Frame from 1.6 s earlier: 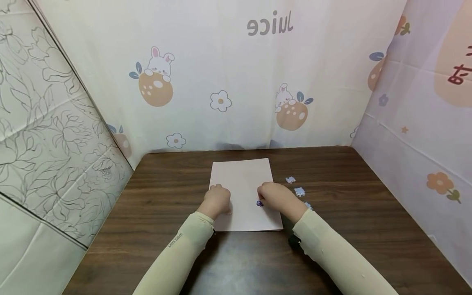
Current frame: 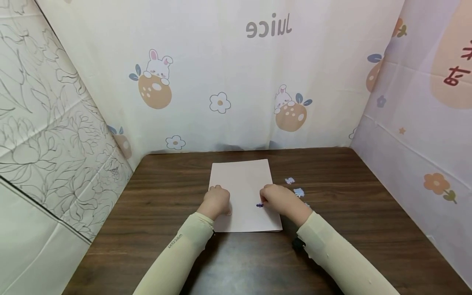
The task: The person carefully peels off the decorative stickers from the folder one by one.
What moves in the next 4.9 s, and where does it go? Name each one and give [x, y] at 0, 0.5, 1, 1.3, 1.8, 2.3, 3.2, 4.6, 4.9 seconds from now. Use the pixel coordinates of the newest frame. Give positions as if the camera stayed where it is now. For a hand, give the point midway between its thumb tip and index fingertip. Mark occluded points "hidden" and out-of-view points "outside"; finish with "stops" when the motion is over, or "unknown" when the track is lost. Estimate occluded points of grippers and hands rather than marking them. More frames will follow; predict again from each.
small purple decorative sticker: [260, 205] [260, 206] [260, 207] [261, 207] [261, 207] [262, 206] [265, 208] [273, 211] [274, 210]
right hand: [272, 204] [272, 205] [273, 207] [273, 207] [274, 208] [276, 210] [279, 212] [287, 215] [289, 215]

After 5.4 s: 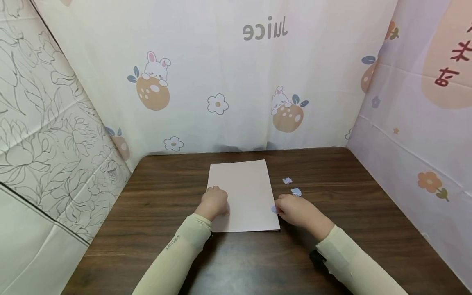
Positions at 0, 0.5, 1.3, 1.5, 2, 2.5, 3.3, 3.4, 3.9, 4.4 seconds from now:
small purple decorative sticker: [274, 209] [278, 212] [282, 217] [283, 218] stops
right hand: [289, 214] [292, 217] [296, 221] [298, 222] stops

